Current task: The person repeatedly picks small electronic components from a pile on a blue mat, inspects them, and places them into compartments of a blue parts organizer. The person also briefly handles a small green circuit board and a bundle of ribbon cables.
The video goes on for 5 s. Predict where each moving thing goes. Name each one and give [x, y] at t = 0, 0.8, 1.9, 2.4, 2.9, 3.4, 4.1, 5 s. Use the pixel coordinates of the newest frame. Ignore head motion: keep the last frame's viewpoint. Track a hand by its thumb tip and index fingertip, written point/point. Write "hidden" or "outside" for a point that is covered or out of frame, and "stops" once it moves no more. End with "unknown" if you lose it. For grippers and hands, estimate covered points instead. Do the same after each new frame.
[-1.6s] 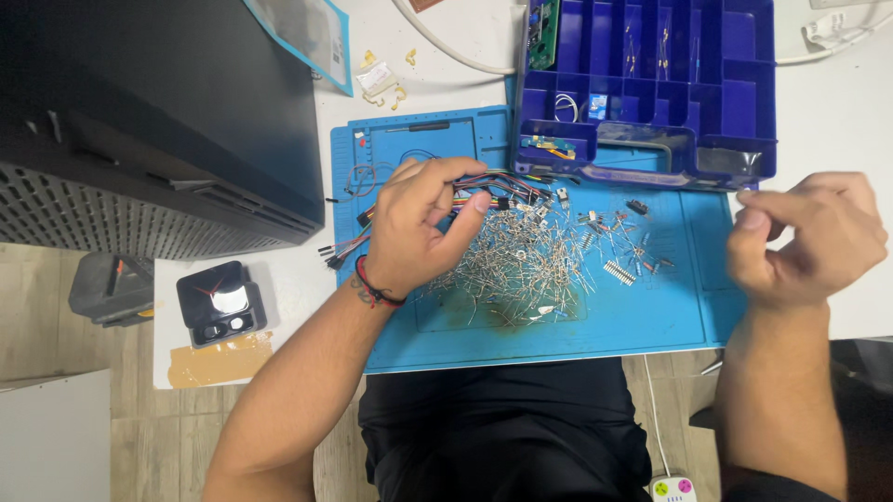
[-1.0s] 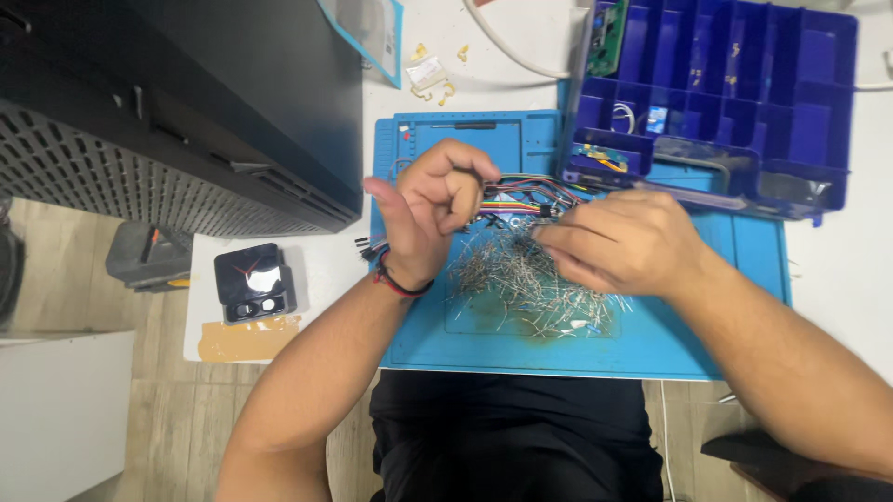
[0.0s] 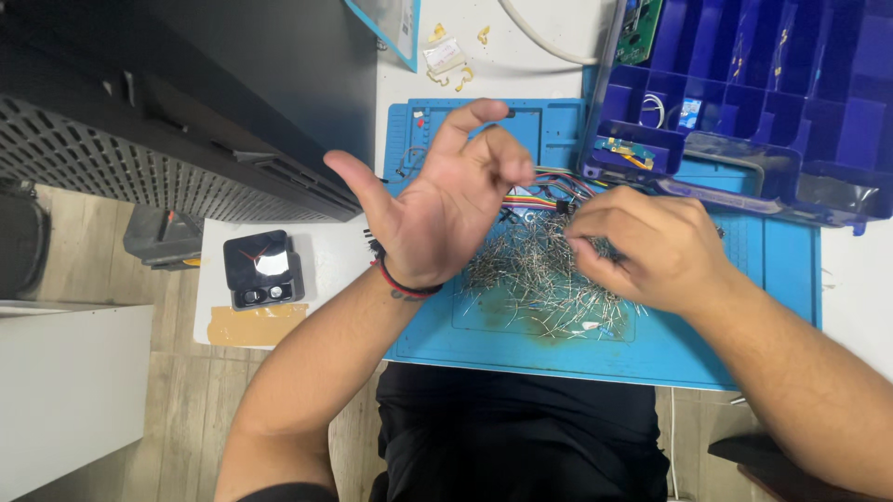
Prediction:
small blue resistor: [569, 237] [594, 220] [868, 17] [830, 70] stops
left hand: [324, 166]/[505, 115] [584, 229]/[591, 215] [567, 205]/[572, 170] [558, 196]/[564, 164] [531, 260]/[555, 233] [519, 244]/[543, 227] [529, 236]/[530, 232] [553, 242]/[548, 235]
right hand: [575, 233]/[574, 235] [598, 213]/[601, 208] [867, 53]/[875, 39] outside [657, 169]/[649, 165] [598, 215]/[602, 213] [578, 254]/[582, 238] [569, 259]/[583, 243]

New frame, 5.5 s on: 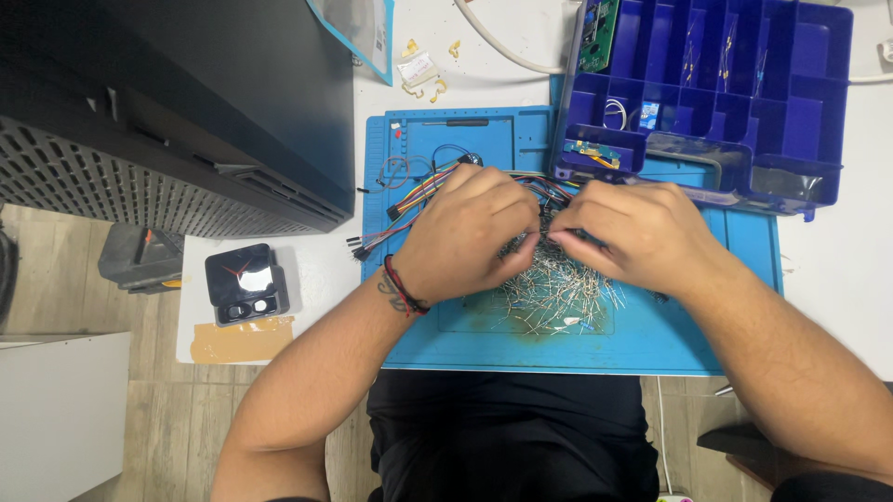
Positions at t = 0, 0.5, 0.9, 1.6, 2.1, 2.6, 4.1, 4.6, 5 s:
small blue resistor: [546, 234] [562, 227] [563, 227] [566, 232] [566, 232] [566, 235] [561, 235] [558, 236] [557, 228]
left hand: [537, 231]/[529, 227] [556, 227]/[568, 213] [558, 230]/[551, 229] [555, 233]/[569, 230] [561, 237]/[568, 227] [559, 240]/[561, 237] [557, 234]/[555, 233] [554, 229]/[549, 234] [555, 231]/[558, 218]

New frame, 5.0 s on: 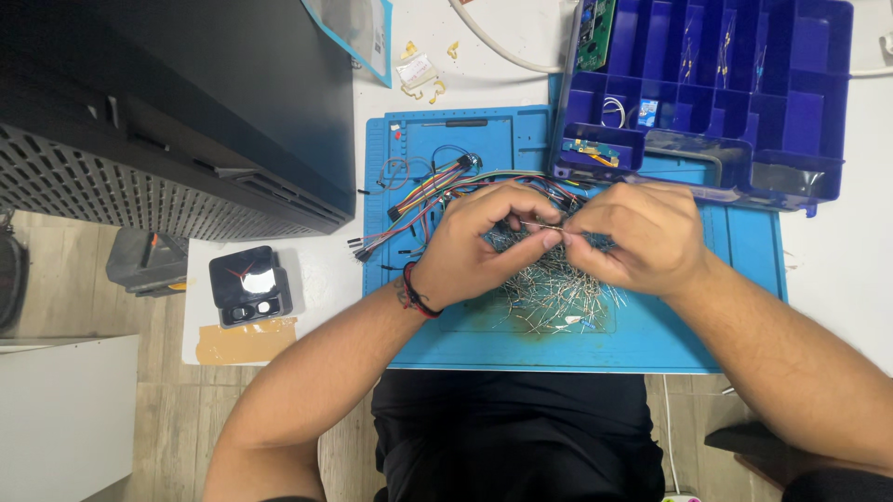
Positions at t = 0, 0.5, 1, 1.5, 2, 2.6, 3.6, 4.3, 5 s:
small blue resistor: [555, 227] [560, 217] [561, 220] [555, 216] [564, 198] hidden hidden hidden hidden
left hand: [554, 230]/[556, 218] [545, 217]/[552, 215] [549, 221]/[553, 217] [541, 216]/[549, 213] [541, 210]/[545, 180] [537, 199]/[539, 186] [431, 177]/[448, 185] [448, 182]/[458, 194] [496, 209]/[491, 205]
right hand: [556, 229]/[566, 230] [569, 211]/[569, 210] [570, 213]/[563, 216] [566, 206]/[563, 212] [573, 198]/[570, 198] [766, 58]/[773, 37] [542, 254]/[545, 232] [534, 251]/[540, 241] [539, 237]/[551, 236]

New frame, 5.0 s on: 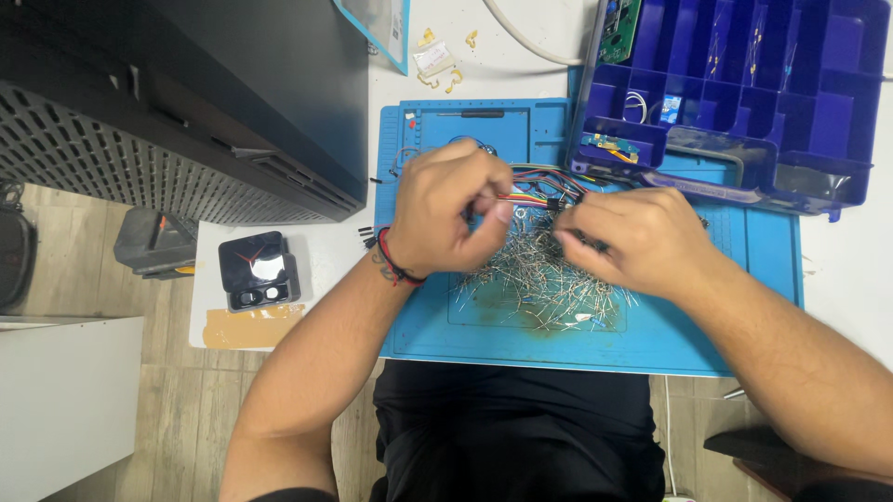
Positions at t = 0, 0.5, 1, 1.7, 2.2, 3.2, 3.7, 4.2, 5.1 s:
small thin-leaded resistor: [557, 230] [579, 216] [583, 223] stops
left hand: [514, 200]/[509, 197] [562, 219]/[570, 211] [570, 225]/[572, 221] [567, 227]/[570, 226] [568, 227]/[569, 226] [566, 223]/[575, 218] [575, 232]/[579, 226] [573, 224]/[581, 217] [569, 224]/[576, 214]
right hand: [554, 232]/[566, 231] [587, 213]/[589, 219] [585, 234]/[602, 218] [571, 234]/[580, 222] [568, 237]/[577, 225] [583, 220]/[583, 220] [584, 222]/[595, 225] [578, 216]/[592, 220] [576, 221]/[589, 223]

